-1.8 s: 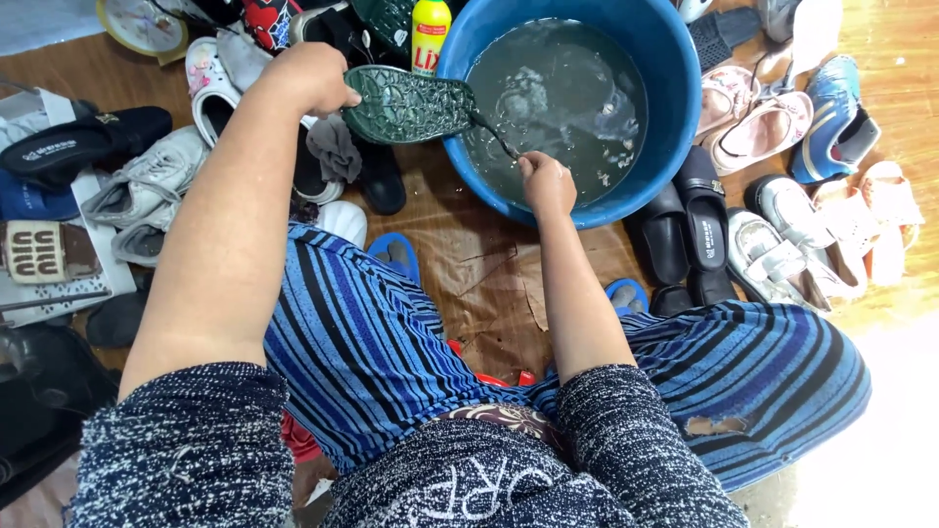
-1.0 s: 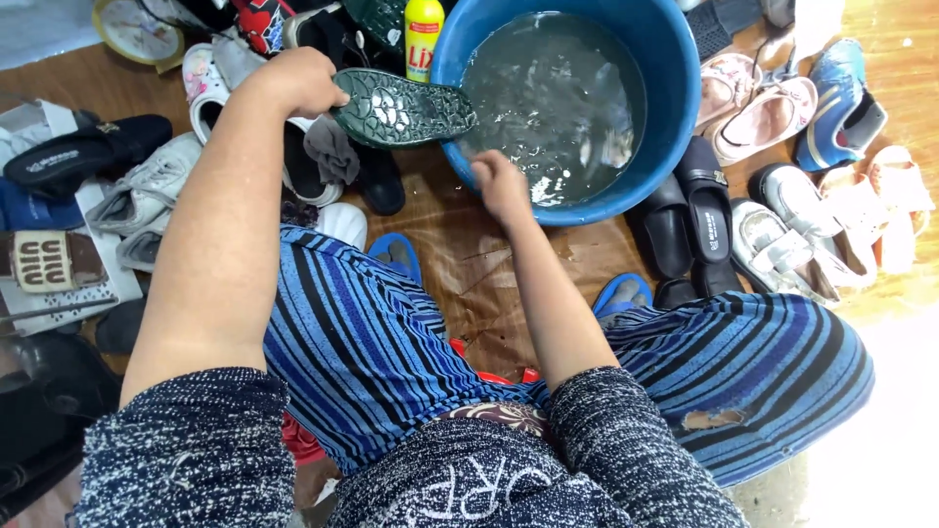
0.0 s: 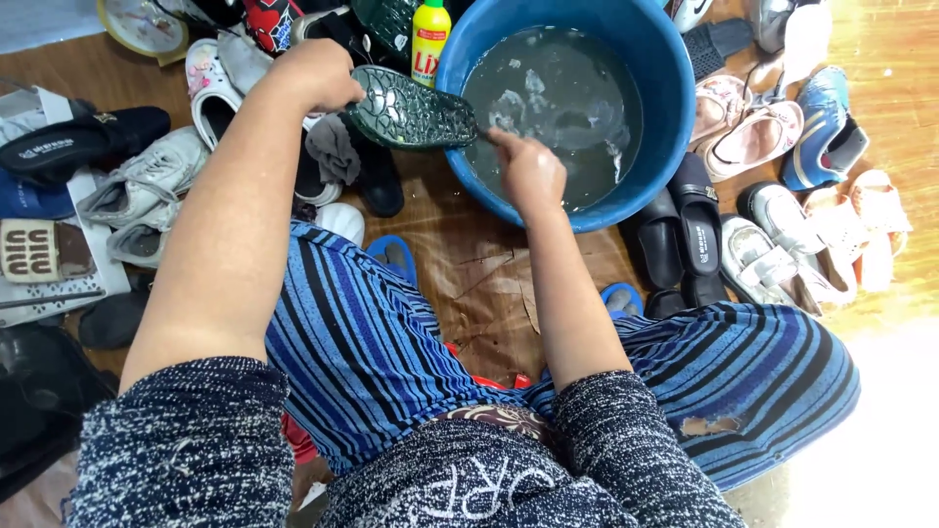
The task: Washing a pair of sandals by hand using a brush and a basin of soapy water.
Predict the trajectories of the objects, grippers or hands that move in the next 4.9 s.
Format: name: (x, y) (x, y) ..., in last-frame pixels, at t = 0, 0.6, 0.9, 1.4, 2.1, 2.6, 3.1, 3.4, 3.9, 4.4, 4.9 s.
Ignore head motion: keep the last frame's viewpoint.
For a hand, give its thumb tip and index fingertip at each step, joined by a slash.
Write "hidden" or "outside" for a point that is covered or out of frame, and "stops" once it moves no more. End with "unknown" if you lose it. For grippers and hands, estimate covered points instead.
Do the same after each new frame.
dark toothbrush: (477, 132) (543, 171) (467, 134) (476, 150) (469, 147) (482, 154) (498, 139) (497, 150) (515, 137) (501, 143) (479, 126)
left hand: (352, 96)/(341, 90) (356, 99)/(344, 100) (361, 101)/(350, 86) (361, 99)/(363, 77) (367, 96)/(365, 76) (365, 97)/(364, 78) (369, 99)/(365, 77) (365, 101)/(359, 80) (347, 111)/(349, 89) stops
right hand: (501, 150)/(494, 136) (567, 190)/(562, 188) (502, 169)/(490, 148) (508, 180)/(498, 159) (509, 177)/(498, 156) (528, 176)/(513, 159) (540, 159)/(529, 148) (532, 174)/(522, 158) (542, 166)/(535, 149) (530, 170)/(521, 151) (511, 160)/(503, 139)

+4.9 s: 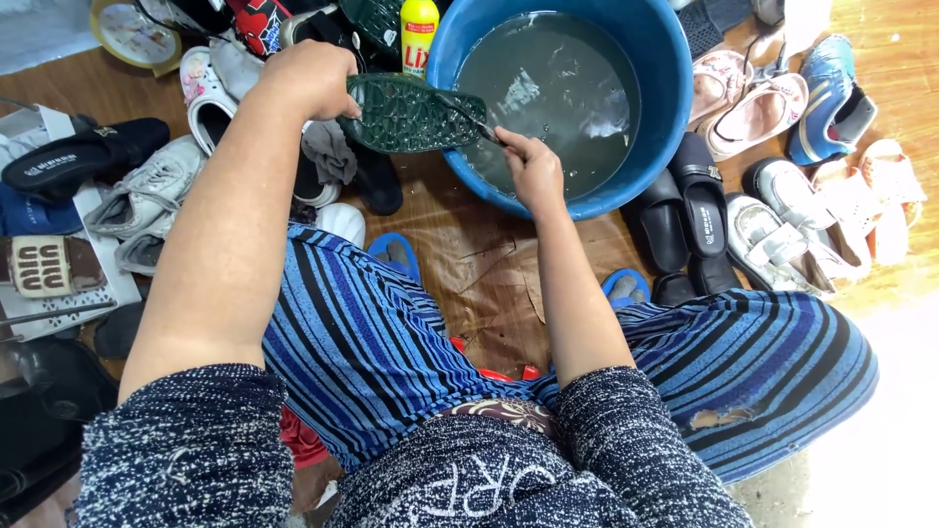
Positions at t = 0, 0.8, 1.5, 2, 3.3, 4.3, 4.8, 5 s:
dark green rubber sandal: (411, 114) (408, 116) (400, 112) (400, 108) (403, 107) (412, 95) (455, 126) (444, 123)
dark toothbrush: (475, 122) (549, 168) (499, 139) (496, 143) (447, 146) (472, 157) (519, 172) (473, 183)
left hand: (345, 116)/(344, 90) (342, 121)/(332, 102) (338, 109)/(318, 100) (342, 104)/(318, 107) (342, 105)/(326, 89) (363, 74)/(352, 62) (427, 98)/(427, 95) (395, 121)/(406, 100)
right hand: (509, 155)/(500, 133) (577, 178)/(566, 176) (526, 160)/(520, 153) (531, 168)/(522, 162) (481, 185)/(468, 167) (469, 195)/(468, 193) (519, 179)/(513, 177) (475, 196)/(471, 194)

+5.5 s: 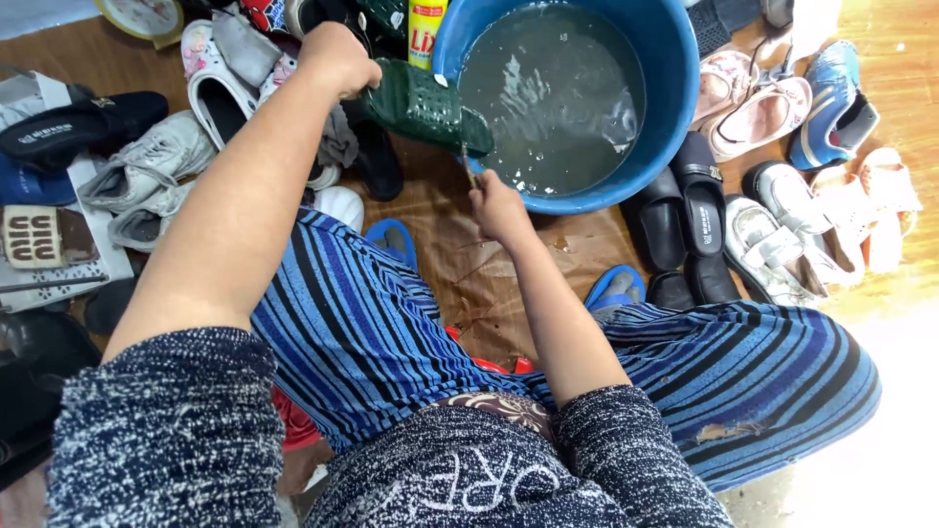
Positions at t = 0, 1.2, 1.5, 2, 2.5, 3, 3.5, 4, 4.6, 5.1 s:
dark green rubber sandal: (423, 107) (412, 117) (415, 106) (409, 104) (417, 109) (434, 109) (442, 120) (441, 126) (443, 121) (448, 112)
dark toothbrush: (467, 163) (478, 144) (474, 129) (500, 142) (550, 167) (470, 125) (496, 135) (518, 146) (527, 153) (453, 113)
left hand: (370, 79)/(349, 74) (363, 114)/(372, 102) (356, 107)/(362, 102) (359, 101)/(358, 96) (357, 109)/(365, 101) (382, 94)/(389, 80) (388, 101)/(393, 82) (383, 117)/(383, 102) (382, 113)/(380, 96) (397, 100)/(402, 75)
right hand: (477, 195)/(479, 191) (493, 168)/(493, 154) (488, 161)/(486, 148) (520, 172)/(518, 166) (569, 185)/(567, 187) (496, 160)/(492, 144) (513, 164)/(508, 151) (529, 171)/(528, 160) (536, 179)/(537, 174) (484, 158)/(476, 129)

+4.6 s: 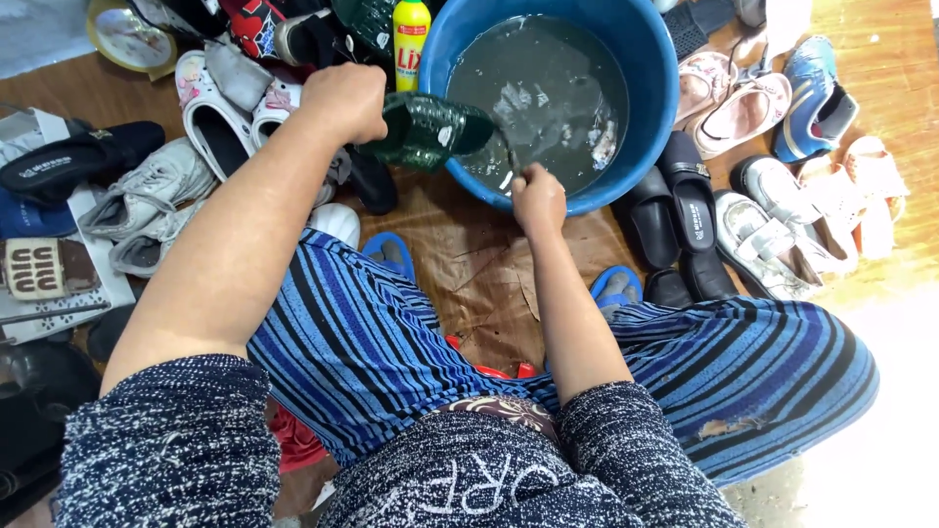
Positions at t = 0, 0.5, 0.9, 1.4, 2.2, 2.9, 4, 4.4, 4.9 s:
dark green rubber sandal: (425, 131) (431, 122) (428, 128) (424, 131) (420, 119) (413, 113) (410, 107) (413, 96) (429, 101)
dark toothbrush: (512, 157) (433, 123) (446, 136) (467, 132) (456, 130) (472, 156) (451, 168) (456, 166) (477, 143)
left hand: (364, 125)/(362, 109) (378, 112)/(383, 87) (371, 122)/(375, 104) (364, 132)/(363, 112) (367, 120)/(362, 105) (368, 107)/(355, 97) (365, 124)/(364, 107) (358, 89)/(372, 73) (373, 91)/(378, 90)
right hand: (522, 182)/(524, 177) (467, 165)/(458, 138) (476, 168)/(463, 143) (492, 170)/(486, 149) (476, 173)/(462, 138) (481, 183)/(482, 164) (452, 204)/(454, 194) (453, 189)/(455, 184) (475, 182)/(479, 170)

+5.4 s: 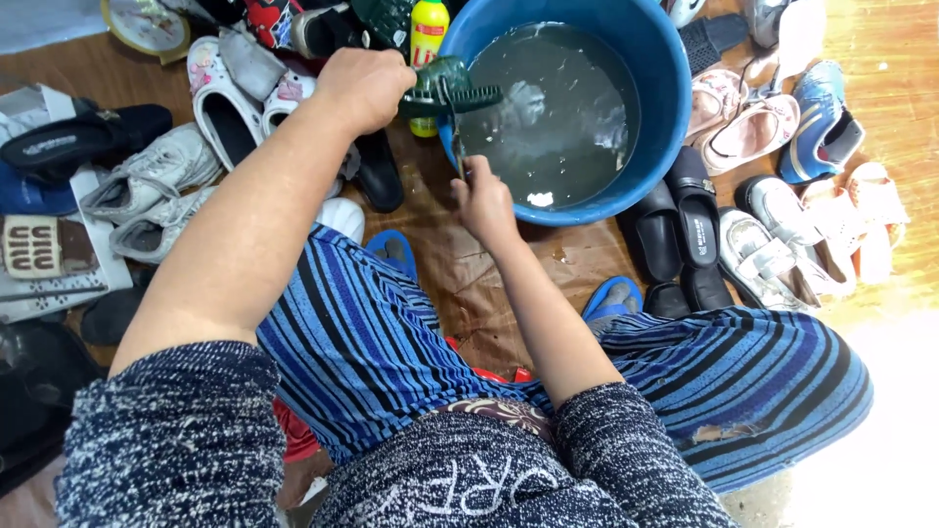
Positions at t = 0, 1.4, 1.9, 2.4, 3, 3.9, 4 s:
dark green rubber sandal: (443, 91) (429, 116) (416, 121) (415, 117) (425, 118) (425, 125) (425, 127)
dark toothbrush: (456, 138) (456, 154) (458, 157) (459, 163) (472, 170) (461, 109) (460, 112)
left hand: (381, 91)/(392, 92) (398, 122)/(389, 115) (380, 125)/(373, 127) (376, 107)/(362, 115) (380, 108)/(364, 116) (388, 117)/(373, 119) (388, 119)/(373, 121)
right hand: (459, 186)/(468, 165) (452, 186)/(452, 176) (453, 195)/(454, 193) (456, 208)/(459, 204) (485, 207)/(487, 192) (446, 156)/(450, 141) (447, 157)/(450, 142)

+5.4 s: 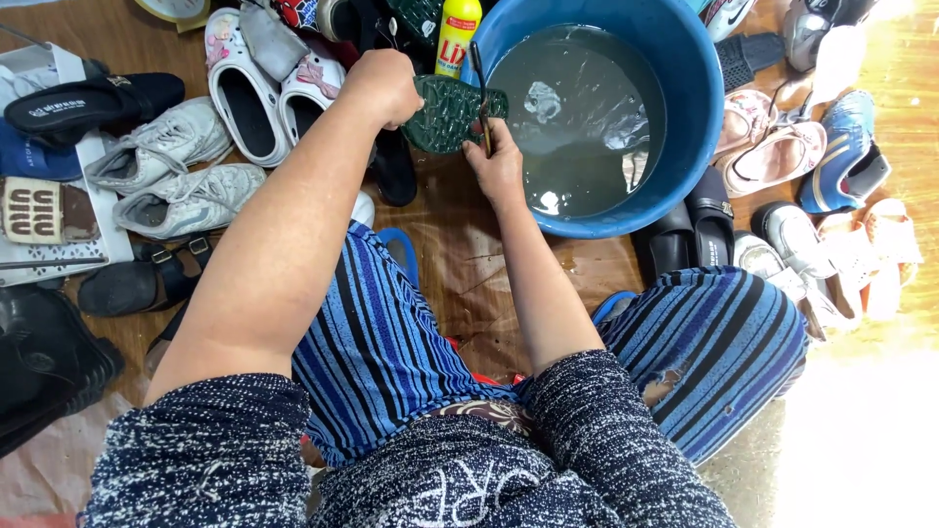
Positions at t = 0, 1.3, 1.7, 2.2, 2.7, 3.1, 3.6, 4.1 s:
dark green rubber sandal: (450, 114) (438, 103) (432, 100) (432, 98) (434, 100) (434, 107) (439, 119) (439, 114)
dark toothbrush: (483, 100) (510, 138) (483, 153) (454, 158) (481, 143) (488, 139) (538, 139) (526, 133)
left hand: (410, 102)/(391, 106) (394, 88)/(380, 92) (385, 85)/(370, 92) (386, 82)/(366, 89) (387, 92)/(367, 100) (384, 102)/(371, 104) (382, 112)/(370, 112) (379, 101)/(370, 89)
right hand: (468, 147)/(475, 131) (517, 168)/(517, 148) (484, 192)/(490, 173) (467, 202)/(470, 178) (481, 182)/(487, 156) (495, 172)/(495, 151) (555, 171)/(551, 156) (546, 167)/(539, 149)

